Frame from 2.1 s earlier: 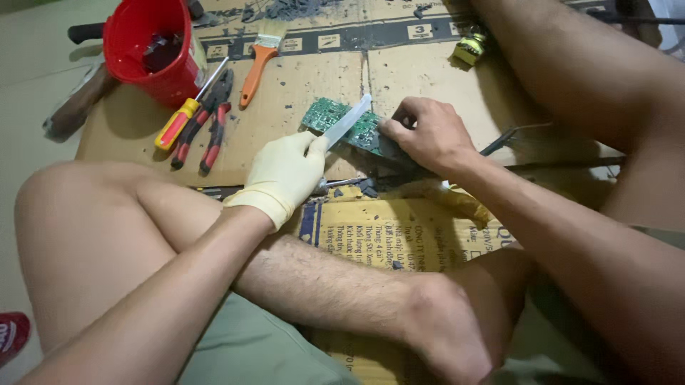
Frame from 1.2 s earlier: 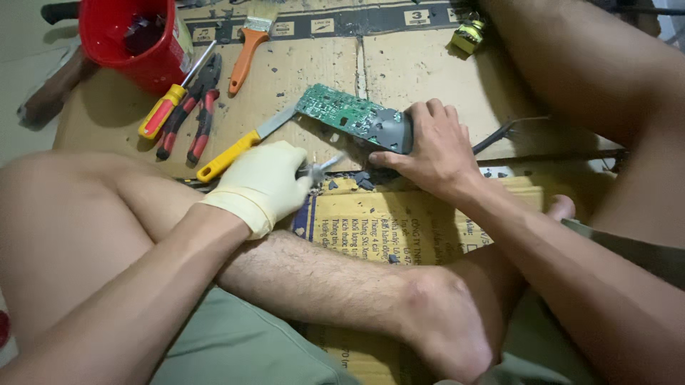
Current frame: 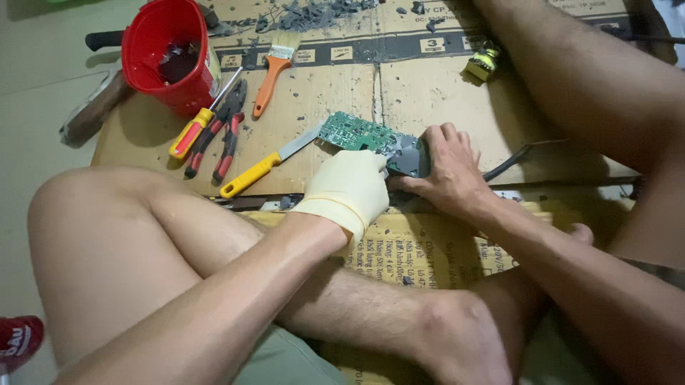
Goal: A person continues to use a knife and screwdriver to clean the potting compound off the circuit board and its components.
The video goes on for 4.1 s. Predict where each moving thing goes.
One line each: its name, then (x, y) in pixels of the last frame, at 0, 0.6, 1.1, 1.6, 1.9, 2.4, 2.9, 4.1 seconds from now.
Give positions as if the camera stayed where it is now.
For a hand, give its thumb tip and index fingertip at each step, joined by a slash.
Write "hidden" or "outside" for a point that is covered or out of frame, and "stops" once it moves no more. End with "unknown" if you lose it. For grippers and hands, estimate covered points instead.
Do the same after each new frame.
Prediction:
small dark-handled screwdriver: (384, 164) (380, 171) (376, 177) (395, 174) (403, 174) (395, 179) (396, 174) hidden
left hand: (380, 175)/(385, 176) (376, 160)/(381, 157) (375, 185)/(379, 171) (391, 184)/(397, 186) (399, 185)/(395, 190) (381, 204)/(384, 190) (380, 202)/(387, 178) (387, 188)/(387, 175)
right hand: (396, 184)/(421, 147) (391, 174)/(422, 148) (424, 132)/(468, 94) (406, 195)/(430, 158) (412, 195)/(432, 158) stops

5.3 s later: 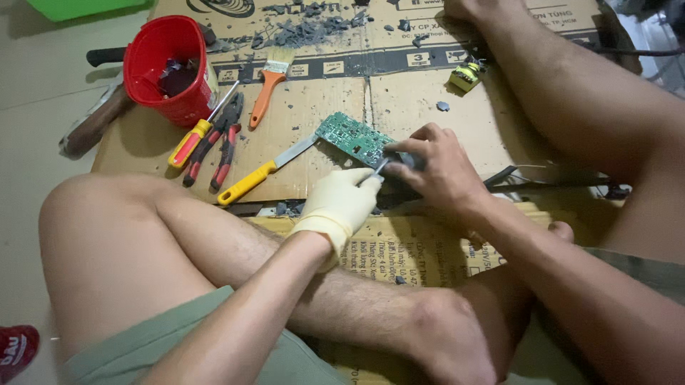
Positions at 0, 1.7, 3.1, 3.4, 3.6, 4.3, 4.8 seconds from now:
small dark-handled screwdriver: (376, 172) (351, 179) (381, 169) (380, 172) (378, 175) (371, 165) hidden
left hand: (377, 179)/(379, 172) (349, 185)/(356, 185) (362, 194)/(365, 184) (368, 190)/(369, 186) (377, 188)/(377, 193) (366, 158)/(378, 172) (373, 181)/(380, 181)
right hand: (392, 164)/(388, 150) (437, 12)/(423, 18) (394, 190)/(416, 157) stops

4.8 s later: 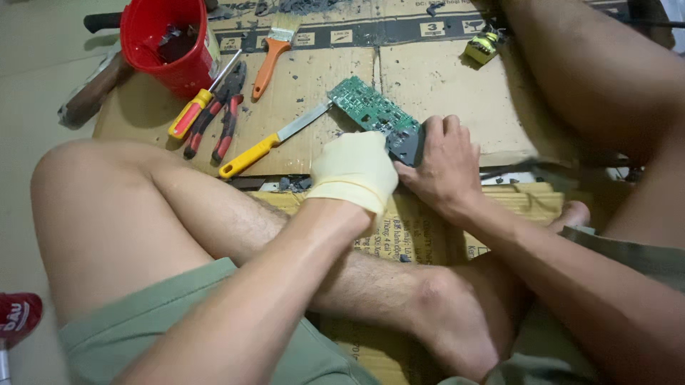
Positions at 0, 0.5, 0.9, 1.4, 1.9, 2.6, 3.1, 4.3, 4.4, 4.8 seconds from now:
green circuit board with dark potting compound: (380, 119) (385, 112) (385, 109) (385, 111) (381, 119) (384, 118) (391, 114) (391, 115) (390, 114) (397, 106)
yellow-handled knife: (273, 140) (273, 140) (273, 140) (273, 140) (273, 140) (273, 140) (281, 136) (331, 159) (314, 154) (321, 140)
small dark-handled screwdriver: hidden hidden hidden hidden (377, 143) (373, 146) (315, 161) hidden hidden hidden
left hand: (378, 155)/(385, 155) (385, 143)/(389, 152) (384, 148)/(390, 155) (390, 137)/(389, 141) (375, 151)/(378, 139) (371, 158)/(375, 142) (297, 128)/(287, 128) (364, 140)/(348, 151) (352, 131)/(340, 144) (351, 116)/(338, 133)
right hand: (395, 165)/(425, 134) (404, 164)/(424, 138) (414, 163)/(428, 138) (397, 170)/(427, 139) (391, 166)/(424, 136) (388, 167)/(426, 138) (394, 147)/(428, 111) (398, 153)/(433, 127) (395, 160)/(432, 131) (409, 126)/(436, 134)

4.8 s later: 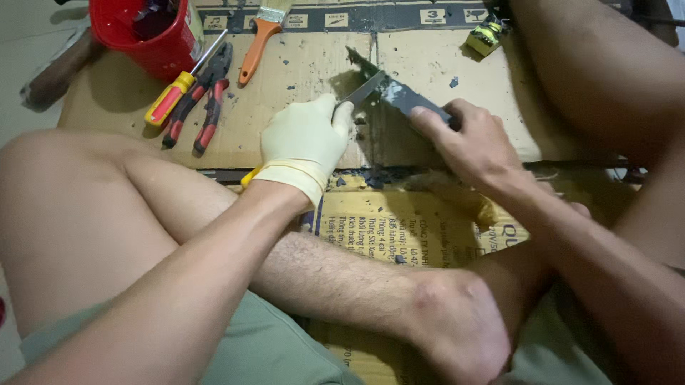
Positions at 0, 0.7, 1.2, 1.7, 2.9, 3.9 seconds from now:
green circuit board with dark potting compound: (398, 95) (402, 89) (405, 88) (403, 90) (398, 96) (381, 112)
yellow-handled knife: (315, 128) (328, 124) (364, 115) (360, 109) (359, 123) (336, 130)
left hand: (348, 104)/(332, 121) (375, 81)/(355, 113) (410, 69)/(373, 121) (382, 91)/(366, 108) (398, 76)/(368, 121) (377, 100)/(360, 126)
right hand: (410, 117)/(436, 127) (417, 111)/(448, 120) (415, 123)/(447, 122) (417, 124)/(446, 120) (415, 126)/(444, 124) (399, 136)/(424, 130)

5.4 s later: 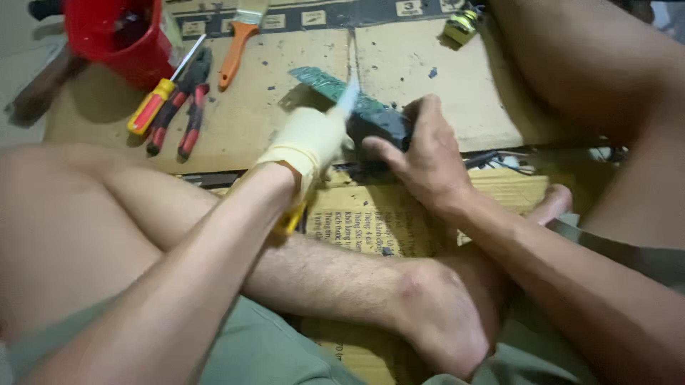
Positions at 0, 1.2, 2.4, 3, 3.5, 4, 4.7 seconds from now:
green circuit board with dark potting compound: (360, 109) (383, 86) (376, 87) (376, 85) (375, 84) (374, 95) (369, 92)
yellow-handled knife: (319, 152) (253, 100) stops
small dark-handled screwdriver: hidden (358, 92) (355, 103) (352, 98) (352, 93) (316, 128) (338, 132)
left hand: (346, 105)/(341, 137) (354, 96)/(360, 101) (349, 110)/(355, 111) (350, 116)/(362, 117) (353, 104)/(360, 102) (317, 141)/(313, 162) (337, 137)/(340, 158)
right hand: (369, 136)/(409, 112) (394, 127)/(423, 109) (388, 118)/(406, 106) (394, 122)/(405, 103) (387, 120)/(402, 105) (385, 85)/(406, 68) (333, 128)/(342, 138)

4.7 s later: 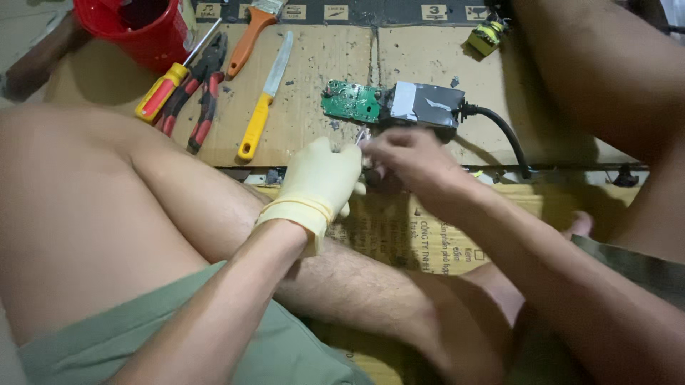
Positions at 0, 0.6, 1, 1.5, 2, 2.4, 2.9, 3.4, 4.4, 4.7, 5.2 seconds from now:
green circuit board with dark potting compound: (394, 105) (380, 133) (381, 134) (385, 132) (389, 128) (405, 129) (394, 129) (404, 131) (387, 130) stops
small dark-handled screwdriver: (358, 142) (363, 152) (375, 152) (385, 153) (382, 149) hidden hidden hidden (362, 150) (357, 145) (374, 154)
left hand: (358, 148)/(357, 168) (371, 153)/(365, 157) (366, 155)/(373, 163) (382, 174)/(385, 181) (373, 153)/(373, 154) (381, 156)/(381, 175) (385, 164)/(383, 171) (397, 141)/(389, 154) (362, 170)/(351, 183) (353, 146)/(342, 162) (359, 151)/(356, 168)
right hand: (355, 140)/(361, 148) (399, 162)/(404, 109) (397, 164)/(408, 108) (397, 160)/(416, 111) (393, 162)/(412, 112) (394, 161)/(413, 110) (402, 161)/(416, 112) (400, 161)/(413, 111) (398, 162)/(414, 110) stops

